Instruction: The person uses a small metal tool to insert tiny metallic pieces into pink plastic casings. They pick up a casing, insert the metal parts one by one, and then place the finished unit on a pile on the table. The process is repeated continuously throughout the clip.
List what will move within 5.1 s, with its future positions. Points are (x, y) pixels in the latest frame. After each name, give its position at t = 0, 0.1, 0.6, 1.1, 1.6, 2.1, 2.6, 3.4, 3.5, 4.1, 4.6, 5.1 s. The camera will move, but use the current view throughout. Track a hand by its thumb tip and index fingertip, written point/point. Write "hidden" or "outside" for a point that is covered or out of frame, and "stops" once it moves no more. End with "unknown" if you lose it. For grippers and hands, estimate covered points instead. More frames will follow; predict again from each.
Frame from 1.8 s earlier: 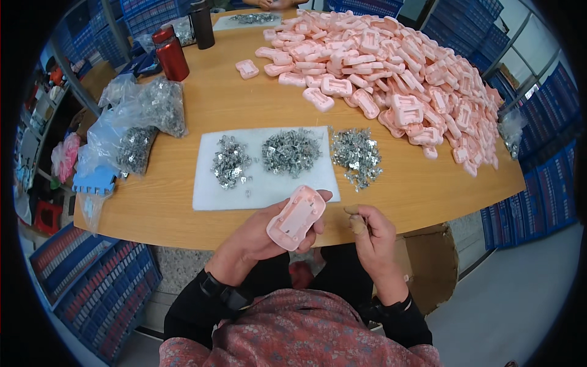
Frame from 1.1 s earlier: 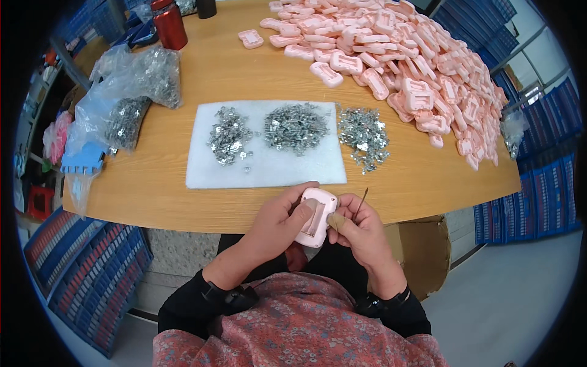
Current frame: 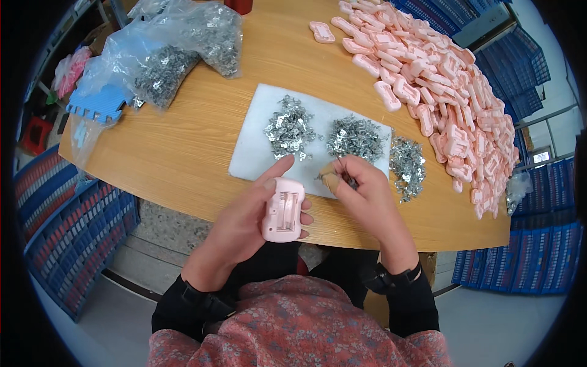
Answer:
pink plastic casing: (284, 210) (291, 210) (315, 215) (293, 200) (281, 201) (280, 202) (281, 203) (278, 198) (278, 198) (289, 190) (294, 191) (307, 207)
thin metal hand tool: (347, 174) (349, 189) (356, 198) (354, 180) (347, 175) (328, 171) (340, 169) (321, 157) (319, 159) (341, 195) (366, 192) (346, 192)
small metal contact piece: (318, 177) (317, 193) (329, 197) (328, 181) hidden hidden hidden hidden hidden hidden hidden hidden
small metal contact piece: hidden hidden hidden hidden hidden hidden hidden (311, 161) (310, 162) (320, 193) (330, 192) (326, 190)
left hand: (269, 178)/(290, 164) (281, 177)/(299, 164) (311, 181)/(325, 169) (290, 172)/(297, 156) (277, 178)/(286, 159) (278, 178)/(287, 160) (276, 178)/(286, 161) (283, 186)/(282, 161) (283, 186)/(282, 161) (312, 184)/(301, 153) (319, 190)/(307, 154) (298, 170)/(317, 166)
right hand: (332, 182)/(332, 176) (333, 197)/(332, 187) (344, 207)/(344, 195) (342, 187)/(344, 180) (341, 178)/(338, 167) (328, 180)/(328, 172) (333, 174)/(335, 160) (322, 166)/(323, 158) (320, 166)/(321, 158) (332, 197)/(334, 186) (341, 200)/(344, 188) (338, 200)/(339, 188)

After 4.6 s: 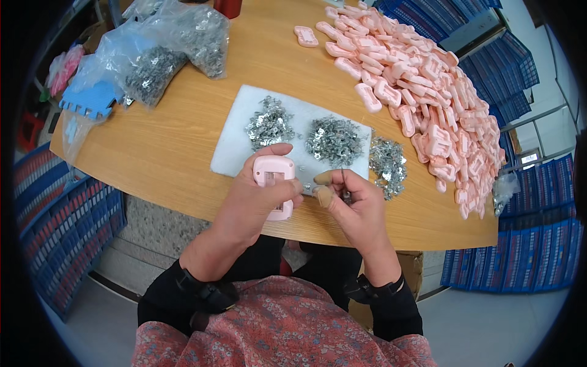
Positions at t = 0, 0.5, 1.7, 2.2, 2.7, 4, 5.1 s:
pink plastic casing: (274, 187) (287, 203) (292, 205) (300, 215) (306, 220) (270, 207) (280, 208)
thin metal hand tool: (345, 189) (325, 188) (315, 197) (350, 185) (351, 183) (362, 181) (337, 188)
left hand: (298, 186)/(287, 152) (277, 166)/(298, 165) (287, 174)/(305, 170) (293, 180)/(313, 185) (305, 203)/(314, 183) (274, 180)/(309, 194) (282, 184)/(308, 195)
right hand: (320, 197)/(323, 185) (317, 197)/(318, 185) (317, 212)/(315, 192) (325, 195)/(320, 196) (322, 195)/(321, 196) (330, 199)/(325, 186) (312, 199)/(306, 186)

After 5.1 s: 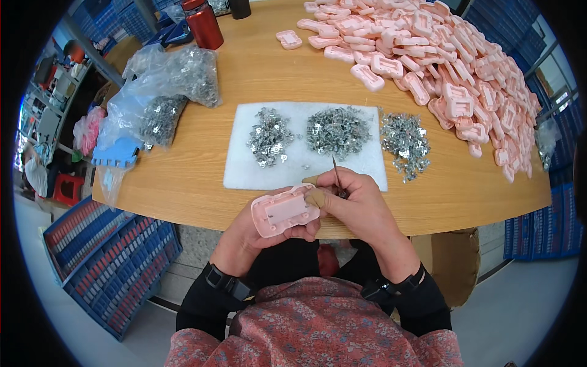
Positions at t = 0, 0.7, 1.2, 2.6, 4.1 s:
pink plastic casing: (285, 210) (248, 151) (244, 54) (254, 45) (419, 266)
thin metal hand tool: (338, 179) (424, 204) hidden hidden hidden
left hand: (284, 187)/(313, 193) (238, 131)/(281, 122) (240, 46)/(251, 43) (249, 32)/(256, 35) (420, 250)/(414, 247)
right hand: (311, 195)/(309, 183) (416, 196)/(417, 193) (419, 204)/(420, 200) (417, 205)/(421, 201) (436, 264)/(428, 263)

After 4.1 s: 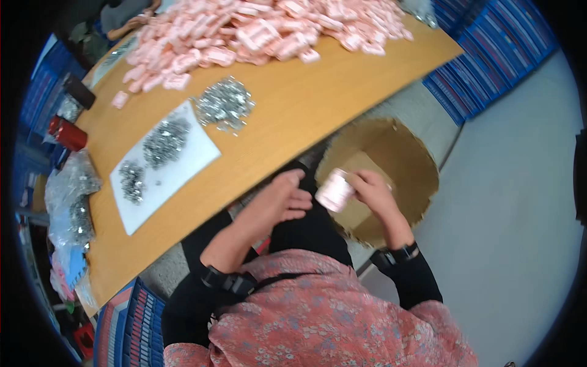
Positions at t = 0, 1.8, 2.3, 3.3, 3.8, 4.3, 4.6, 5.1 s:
pink plastic casing: (218, 57) (201, 201) (203, 202) (219, 176) (216, 173) (217, 176) (219, 182) (213, 177)
thin metal hand tool: hidden (243, 116) (237, 128) (212, 135) (208, 133) (212, 137) (210, 141) (203, 164)
small metal spring contact plate: hidden hidden (228, 132) (202, 159) (201, 161) (199, 157) (199, 155) (197, 189)
left hand: (295, 176)/(303, 178) (166, 178)/(184, 165) (179, 184)/(188, 168) (198, 167)/(198, 149) (193, 164)/(194, 146) (177, 156)/(190, 144) (158, 163)/(185, 147) (149, 163)/(175, 141)
right hand: (350, 177)/(345, 182) (241, 121)/(237, 111) (239, 136)/(234, 128) (206, 154)/(206, 158) (207, 153)/(208, 158) (207, 157)/(207, 154) (203, 155)/(203, 152) (199, 187)/(198, 189)

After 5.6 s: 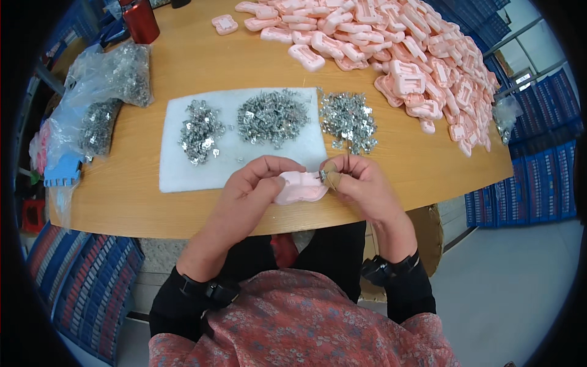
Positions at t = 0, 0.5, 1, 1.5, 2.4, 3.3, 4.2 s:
pink plastic casing: (301, 187) (294, 185) (292, 178) (294, 180) (295, 201) (285, 188) (246, 223)
thin metal hand tool: (349, 165) (360, 165) (332, 168) (306, 178) (336, 171) (325, 214) (257, 160)
small metal spring contact plate: (322, 175) (325, 170) (305, 165) hidden hidden hidden hidden
left hand: (283, 179)/(296, 162) (290, 182)/(309, 172) (293, 175)/(302, 156) (291, 177)/(301, 160) (282, 182)/(298, 159) (270, 191)/(277, 166) (258, 214)/(275, 201)
right hand: (329, 176)/(325, 176) (332, 175)/(331, 168) (313, 173)/(317, 165) (313, 182)/(306, 162) (310, 181)/(300, 174) (289, 221)/(302, 196) (261, 164)/(257, 155)

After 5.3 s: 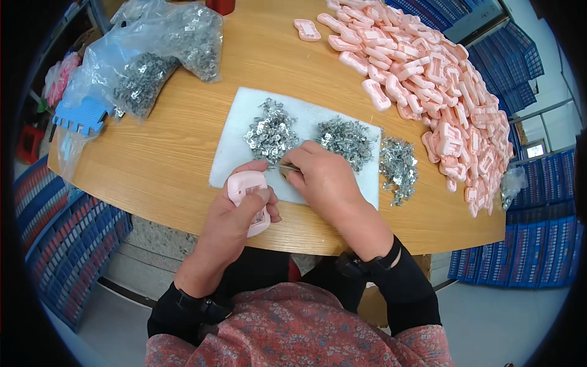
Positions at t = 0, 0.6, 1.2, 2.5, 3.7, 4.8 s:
pink plastic casing: (249, 202) (272, 186) (286, 190) (311, 215) (323, 230) (275, 233)
thin metal hand tool: (285, 167) (328, 175) (344, 189) (323, 212) (370, 199) (329, 176)
small metal contact piece: hidden (297, 185) (314, 190) hidden hidden hidden
left hand: (265, 191)/(265, 166) (291, 189)/(288, 157) (309, 186)/(302, 155) (295, 172)/(330, 181) (323, 213)/(331, 193) (276, 206)/(300, 206)
right hand: (297, 171)/(298, 162) (308, 187)/(310, 188) (322, 188)/(320, 184) (332, 209)/(333, 198) (341, 209)/(334, 200) (321, 183)/(322, 171)

